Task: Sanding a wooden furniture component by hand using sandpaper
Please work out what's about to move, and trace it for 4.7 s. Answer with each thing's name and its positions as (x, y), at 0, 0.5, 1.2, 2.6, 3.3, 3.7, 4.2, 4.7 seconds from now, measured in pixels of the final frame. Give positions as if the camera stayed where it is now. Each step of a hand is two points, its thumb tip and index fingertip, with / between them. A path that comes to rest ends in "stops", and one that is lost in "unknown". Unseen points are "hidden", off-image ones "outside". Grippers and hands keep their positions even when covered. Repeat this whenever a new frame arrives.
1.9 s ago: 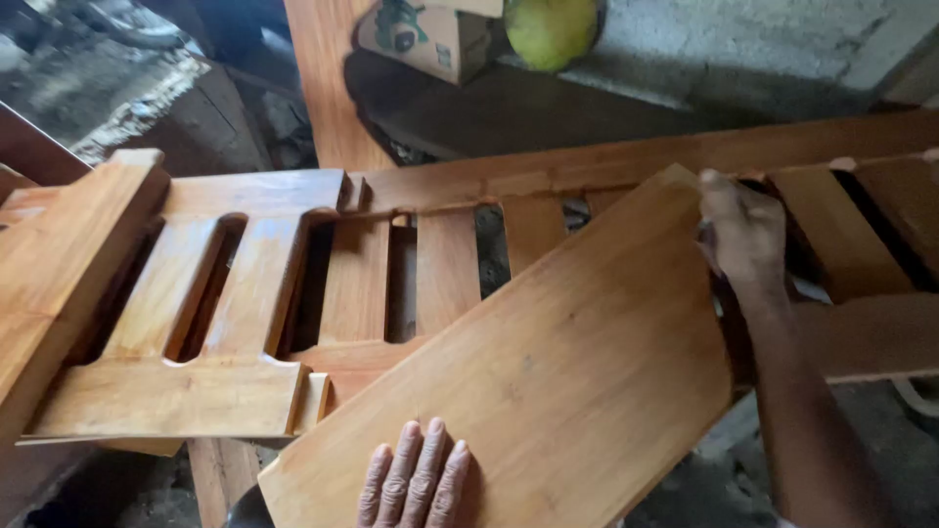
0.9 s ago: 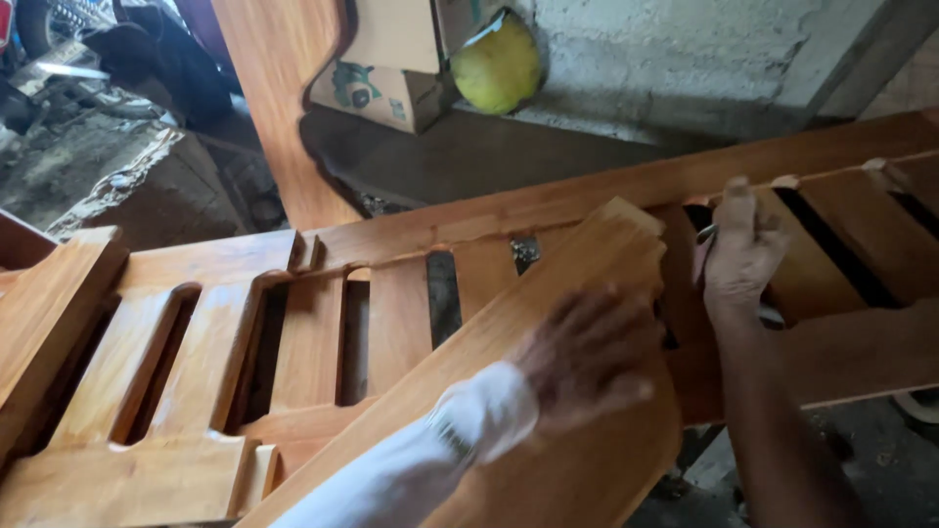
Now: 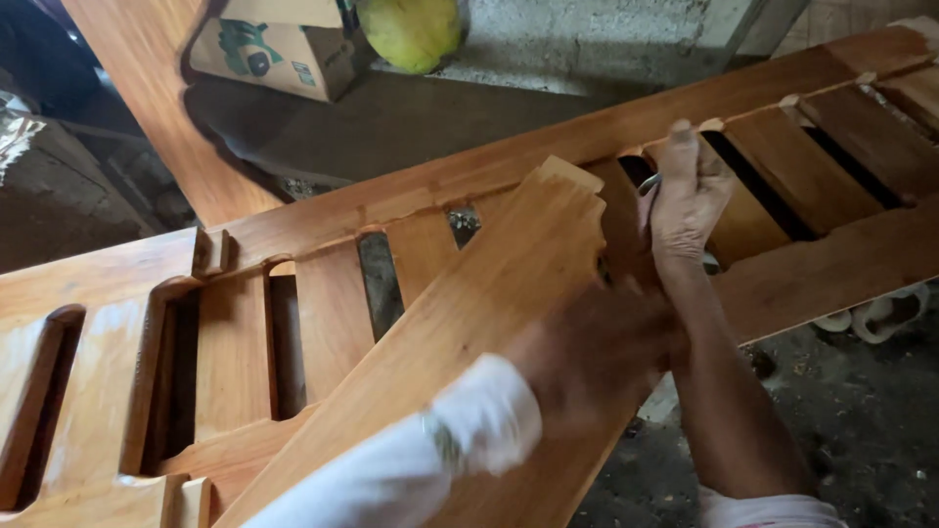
shaped wooden panel: (469, 330) (469, 330) (469, 330) (438, 430) (450, 424) (447, 424) (446, 416) (450, 426)
folded piece of sandpaper: (647, 199) (634, 205) (512, 267) (365, 342) (450, 280) (521, 202) (585, 162) (486, 230)
left hand: (660, 359)/(665, 293) (607, 259)/(589, 200) outside outside/(149, 517) outside/(147, 518) outside/(133, 524) outside/(125, 522) outside/(117, 526)
right hand: (690, 127)/(670, 177) (681, 136)/(663, 187) (515, 225)/(507, 206) (380, 319)/(380, 335) (411, 240)/(456, 258) (519, 178)/(521, 188) (583, 125)/(615, 138) (492, 211)/(457, 196)

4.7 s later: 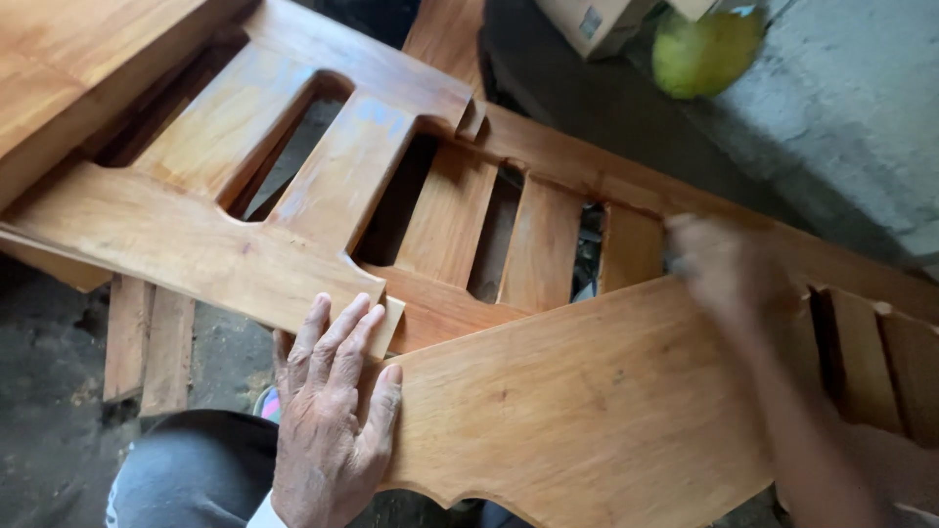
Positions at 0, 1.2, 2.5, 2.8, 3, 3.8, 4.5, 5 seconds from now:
shaped wooden panel: (609, 403) (595, 411) (599, 399) (596, 398) stops
folded piece of sandpaper: (676, 265) hidden (716, 348) (775, 289) (779, 273) (714, 314) (708, 301) (640, 277)
right hand: (695, 255)/(676, 224) (527, 305)/(536, 310) (720, 294)/(722, 341) (796, 246)/(790, 287) (808, 226)/(808, 287) (722, 264)/(728, 314) (722, 245)/(743, 297) (651, 225)/(654, 271)

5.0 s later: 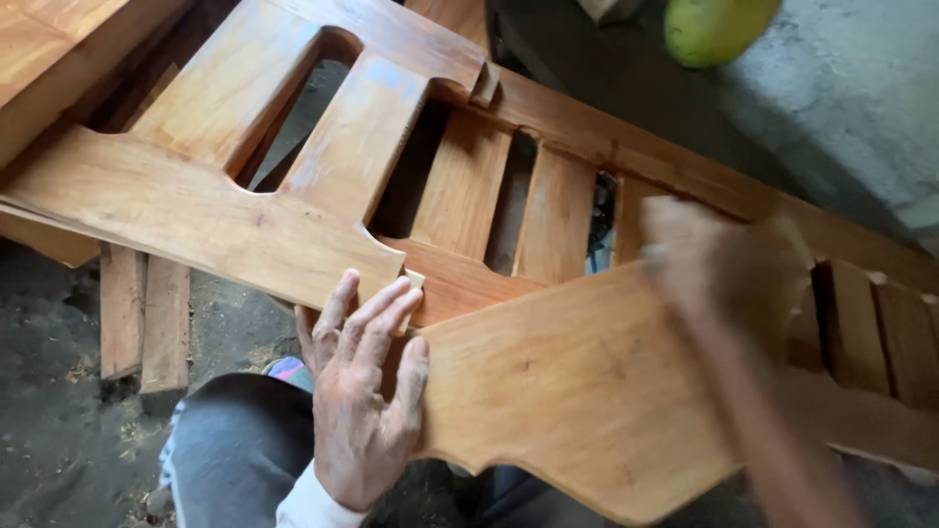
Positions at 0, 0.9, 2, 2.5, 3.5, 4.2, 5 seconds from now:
shaped wooden panel: (609, 374) (639, 409) (551, 453) (580, 420) (623, 380) (613, 378) (607, 391)
folded piece of sandpaper: (653, 257) (469, 357) (593, 268) (714, 283) (552, 466) (574, 486) (699, 395)
left hand: (419, 347)/(418, 295) (337, 416)/(332, 329) (344, 432)/(356, 332) (371, 403)/(369, 327) (377, 387)/(375, 334) stops
right hand: (667, 205)/(666, 251) (461, 296)/(460, 310) (604, 238)/(602, 257) (719, 234)/(732, 274) (534, 391)/(566, 415) (572, 405)/(604, 443) (696, 360)/(708, 383)

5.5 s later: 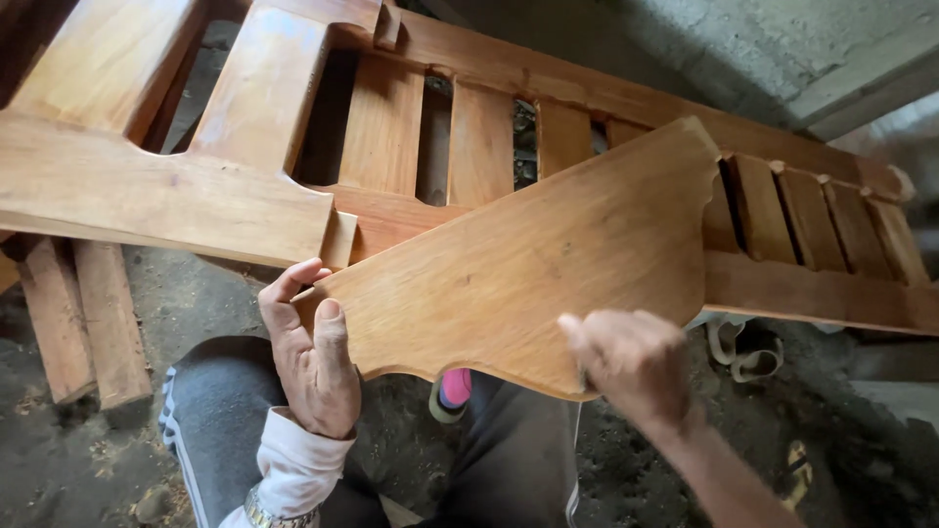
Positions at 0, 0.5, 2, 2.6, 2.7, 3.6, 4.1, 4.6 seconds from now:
shaped wooden panel: (543, 264) (542, 272) (533, 265) (521, 273) (520, 273) (487, 299) (492, 261) (501, 281)
folded piece of sandpaper: (585, 377) (641, 318) (530, 393) hidden hidden (641, 262) hidden hidden
left hand: (326, 307)/(310, 268) (326, 306)/(312, 266) (315, 306)/(314, 267) (313, 307)/(311, 264) (309, 312)/(306, 263) (292, 312)/(307, 264) (289, 308)/(307, 263) (295, 304)/(307, 257)
right hand: (570, 310)/(602, 351) (640, 267)/(646, 290) (499, 336)/(546, 365) (479, 366)/(528, 387) (511, 339)/(564, 365) (622, 209)/(641, 247) (463, 300)/(510, 327) (412, 327)/(427, 338)

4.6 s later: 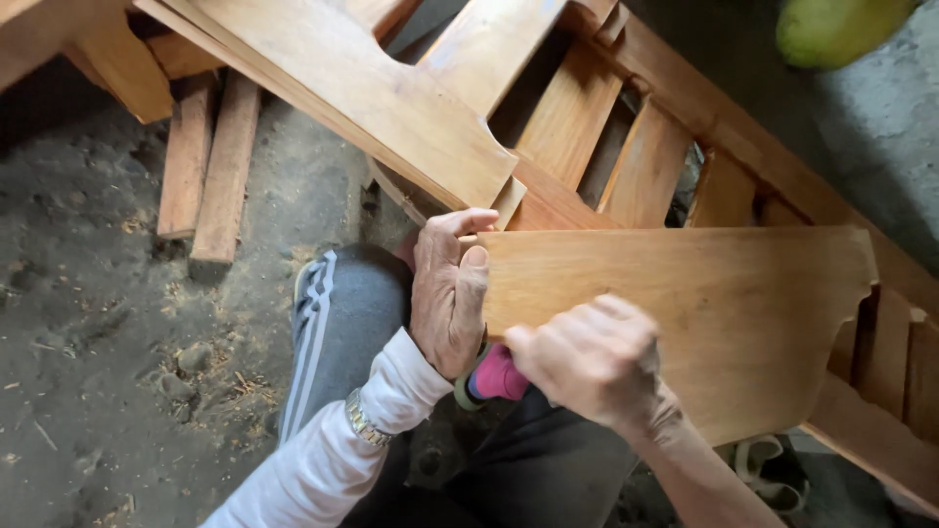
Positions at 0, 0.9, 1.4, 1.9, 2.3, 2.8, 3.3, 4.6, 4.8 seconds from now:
shaped wooden panel: (690, 315) (656, 315) (683, 306) (673, 310) (652, 308) (651, 298) (664, 304) (668, 320) (689, 314)
folded piece of sandpaper: hidden (677, 324) (707, 326) (734, 327) (753, 328) (684, 383) hidden hidden hidden
left hand: (477, 249)/(494, 210) (473, 252)/(493, 213) (463, 243)/(484, 204) (441, 221)/(474, 209) (447, 219)/(475, 207) (447, 218)/(469, 204) (441, 218)/(462, 206) (420, 206)/(461, 208) (422, 203)/(462, 206)
right hand: (550, 315)/(557, 332) (671, 271)/(689, 309) (534, 296)/(565, 324) (497, 298)/(532, 337) (764, 284)/(772, 320) (692, 318)/(703, 361) (595, 365)/(619, 403) (471, 261)/(489, 302) (582, 274)/(557, 267)

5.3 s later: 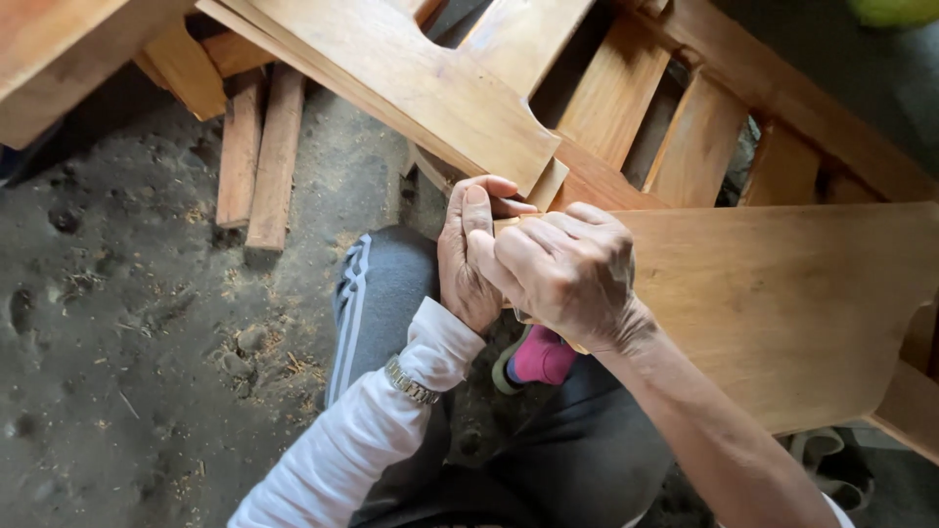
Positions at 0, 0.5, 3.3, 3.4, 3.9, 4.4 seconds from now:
shaped wooden panel: (726, 301) (697, 302) (668, 299) (700, 289) (688, 295) (673, 299)
folded piece of sandpaper: (524, 312) hidden hidden hidden (815, 232) hidden
left hand: (473, 193)/(514, 192) (463, 187)/(501, 190) (485, 196)/(505, 204) (479, 193)/(500, 198) (482, 199)/(502, 205) (477, 199)/(495, 199)
right hand: (494, 247)/(518, 265) (631, 203)/(668, 219) (713, 176)/(718, 202) (601, 189)/(620, 218) (836, 166)/(834, 215) (630, 147)/(613, 172)

